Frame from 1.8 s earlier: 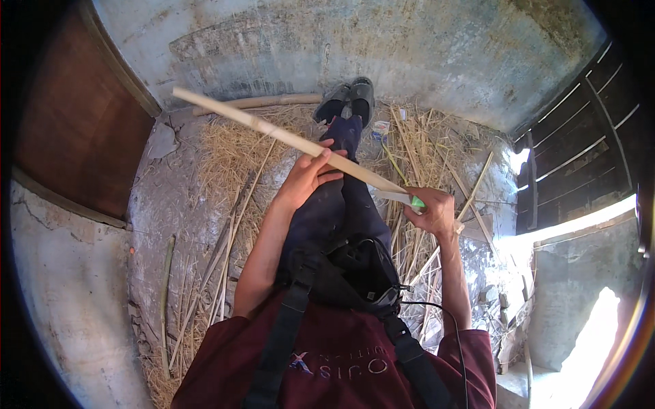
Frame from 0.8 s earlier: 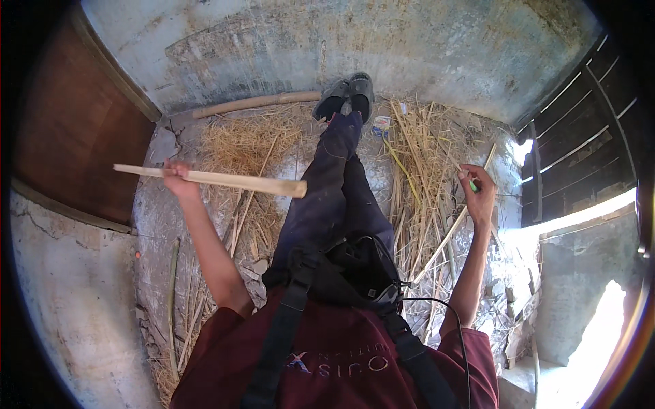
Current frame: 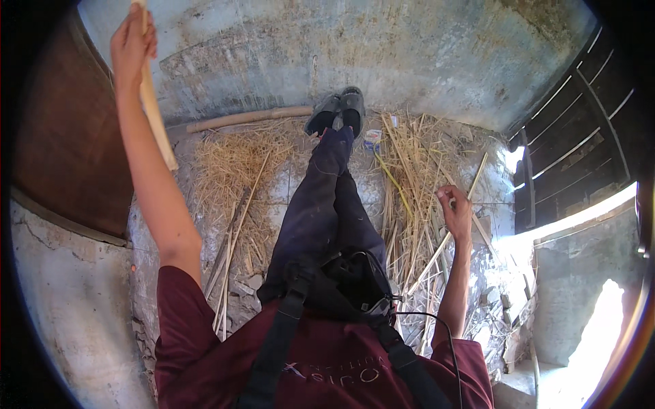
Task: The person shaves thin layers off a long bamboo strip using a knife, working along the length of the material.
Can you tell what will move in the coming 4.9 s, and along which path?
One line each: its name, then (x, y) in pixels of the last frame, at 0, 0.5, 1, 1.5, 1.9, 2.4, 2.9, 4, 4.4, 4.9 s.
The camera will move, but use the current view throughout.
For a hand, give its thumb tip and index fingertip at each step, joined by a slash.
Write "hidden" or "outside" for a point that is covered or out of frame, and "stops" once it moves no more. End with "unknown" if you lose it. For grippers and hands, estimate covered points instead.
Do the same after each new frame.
long pale bamboo strip: (146, 87) (216, 42) (247, 69) (337, 135) (357, 152) (369, 180) (384, 182) (372, 168) stops
green-handled knife: (450, 194) (442, 204) (445, 198) (454, 160) (454, 144) (450, 143) (431, 155) (366, 191) stops
left hand: (131, 9)/(150, 22) (211, 33)/(210, 58) (244, 74)/(242, 96) (319, 163)/(311, 166) (324, 184)/(314, 186) (326, 217)/(318, 204) (368, 200)/(363, 185) (363, 199)/(361, 191) (363, 203)/(362, 198) (361, 198)/(354, 205)
right hand: (440, 194)/(443, 191) (432, 199)/(435, 198) (436, 192)/(438, 189) (452, 164)/(458, 155) (446, 148)/(453, 133) (437, 142)/(422, 148) (409, 153)/(396, 163) (372, 206)/(381, 194) (370, 207)/(381, 196) (368, 208)/(381, 203)

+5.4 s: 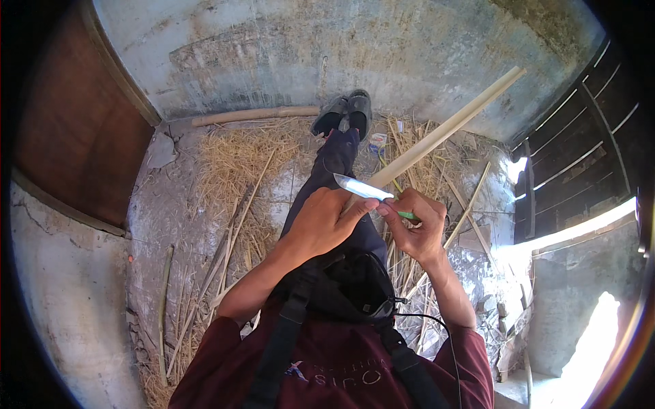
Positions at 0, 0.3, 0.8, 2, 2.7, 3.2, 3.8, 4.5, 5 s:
long pale bamboo strip: (387, 175) (389, 174) (389, 174) (347, 177) (365, 191) (362, 196) (322, 187) (340, 176) (373, 187)
green-handled knife: (379, 195) (381, 196) (381, 193) (468, 159) (410, 188) (461, 155) (447, 220) (451, 192) (391, 203)
left hand: (376, 200)/(359, 208) (378, 200)/(358, 212) (380, 198)/(354, 217) (358, 197)/(329, 194) (377, 223)/(343, 206) (368, 230)/(337, 211) (328, 206)/(303, 205) (343, 192)/(322, 202) (370, 216)/(343, 212)
right hand: (379, 209)/(392, 209) (380, 208)/(392, 209) (380, 206)/(393, 209) (469, 167)/(473, 172) (410, 199)/(425, 191) (458, 159)/(470, 164) (439, 222)/(444, 222) (463, 183)/(451, 189) (383, 212)/(405, 197)

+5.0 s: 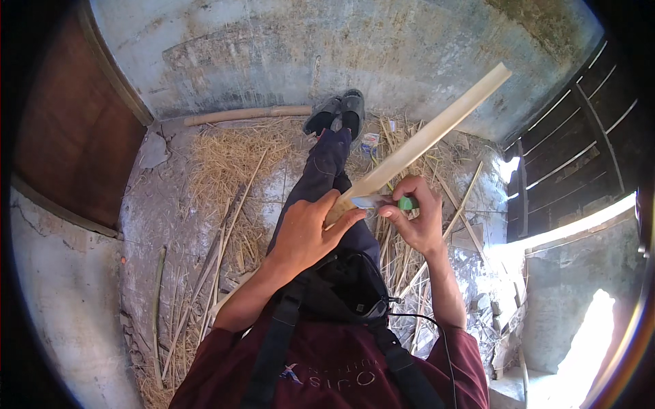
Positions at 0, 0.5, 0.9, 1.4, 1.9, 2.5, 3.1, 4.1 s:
green-handled knife: (385, 202) (379, 208) (375, 213) (373, 215) (373, 215) (375, 217) (376, 206) (370, 210)
left hand: (363, 215)/(337, 211) (369, 233)/(339, 209) (365, 227)/(342, 212) (364, 225)/(337, 215) (365, 226)/(338, 214) (363, 223)/(338, 219) (360, 208)/(347, 207) (363, 213)/(351, 212)
right hand: (377, 211)/(399, 197) (367, 220)/(394, 202) (365, 226)/(388, 202) (366, 226)/(379, 204) (367, 227)/(380, 205) (364, 229)/(388, 210) (369, 216)/(388, 207) (369, 221)/(390, 214)

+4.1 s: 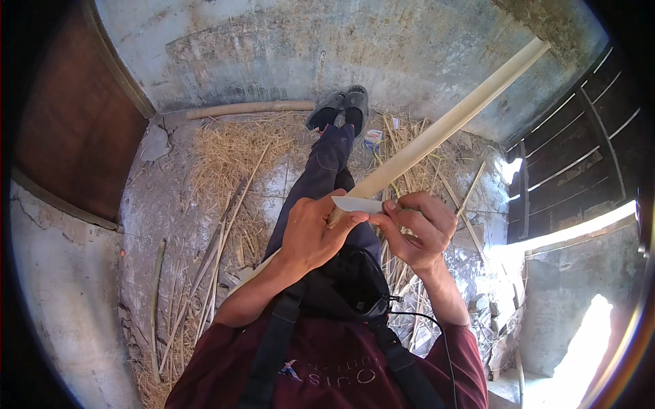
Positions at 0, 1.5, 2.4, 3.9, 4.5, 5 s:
long pale bamboo strip: (375, 183) (376, 165) (365, 167) (371, 157) (360, 178) (360, 176)
green-handled knife: (372, 207) (382, 184) (380, 186) (375, 150) (419, 137) (416, 126)
left hand: (366, 210)/(353, 208) (368, 199)/(343, 201) (360, 188)/(341, 202) (366, 173)/(353, 167) (351, 192)/(339, 185) (349, 197)/(337, 190)
right hand: (371, 218)/(393, 212) (381, 195)/(401, 191) (392, 198)/(395, 178) (386, 156)/(388, 148) (425, 148)/(425, 146) (428, 138)/(428, 131)

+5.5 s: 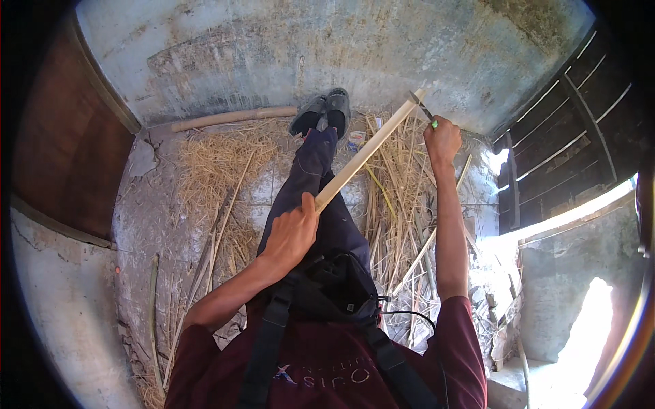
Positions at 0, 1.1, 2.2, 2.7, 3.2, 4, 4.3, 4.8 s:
long pale bamboo strip: (330, 192) (276, 172) (338, 199) (333, 191) (354, 198) (140, 111) (202, 114) (290, 157)
green-handled knife: (426, 111) (431, 218) (445, 160) (475, 162) (476, 164) (461, 161) (438, 159) (461, 161)
left hand: (316, 214)/(306, 205) (277, 186)/(265, 181) (347, 224)/(334, 177) (298, 222)/(279, 169) (337, 214)/(329, 170) (117, 100)/(121, 94) (155, 133)/(165, 121) (243, 154)/(259, 137)
right hand: (433, 124)/(433, 121) (422, 227)/(416, 230) (423, 159)/(407, 154) (457, 155)/(443, 149) (455, 155)/(440, 149) (444, 158)/(424, 155) (422, 152)/(403, 148) (446, 146)/(437, 150)

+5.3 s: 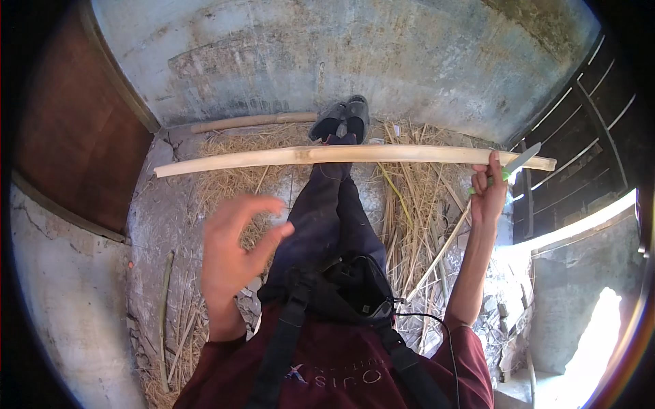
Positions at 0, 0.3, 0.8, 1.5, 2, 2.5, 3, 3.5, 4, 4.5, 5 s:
long pale bamboo strip: (353, 153) (360, 173) (374, 183) (370, 178) (384, 174) (385, 183) (385, 182) (390, 183) (393, 175) (369, 163) (387, 177)
green-handled knife: (509, 169) (517, 163) (517, 137) (457, 171) (374, 199) (369, 207) (367, 210) (366, 215) (365, 207) (430, 166) (373, 209)
left hand: (292, 236)/(281, 202) (285, 212)/(258, 188) (311, 244)/(292, 213) (346, 219)/(332, 223) (357, 221)/(351, 221) (359, 227)/(357, 218) (353, 227)/(352, 215) (357, 233)/(347, 224) (355, 232)/(343, 222) (336, 220)/(322, 225) (357, 230)/(348, 219)
right hand: (496, 153)/(490, 160) (506, 149)/(498, 156) (500, 127)/(493, 136) (445, 168)/(459, 156) (371, 219)/(389, 199) (370, 223)/(386, 208) (368, 225)/(381, 216) (366, 229)/(384, 224) (382, 209)/(398, 213) (423, 174)/(433, 176) (374, 220)/(390, 212)

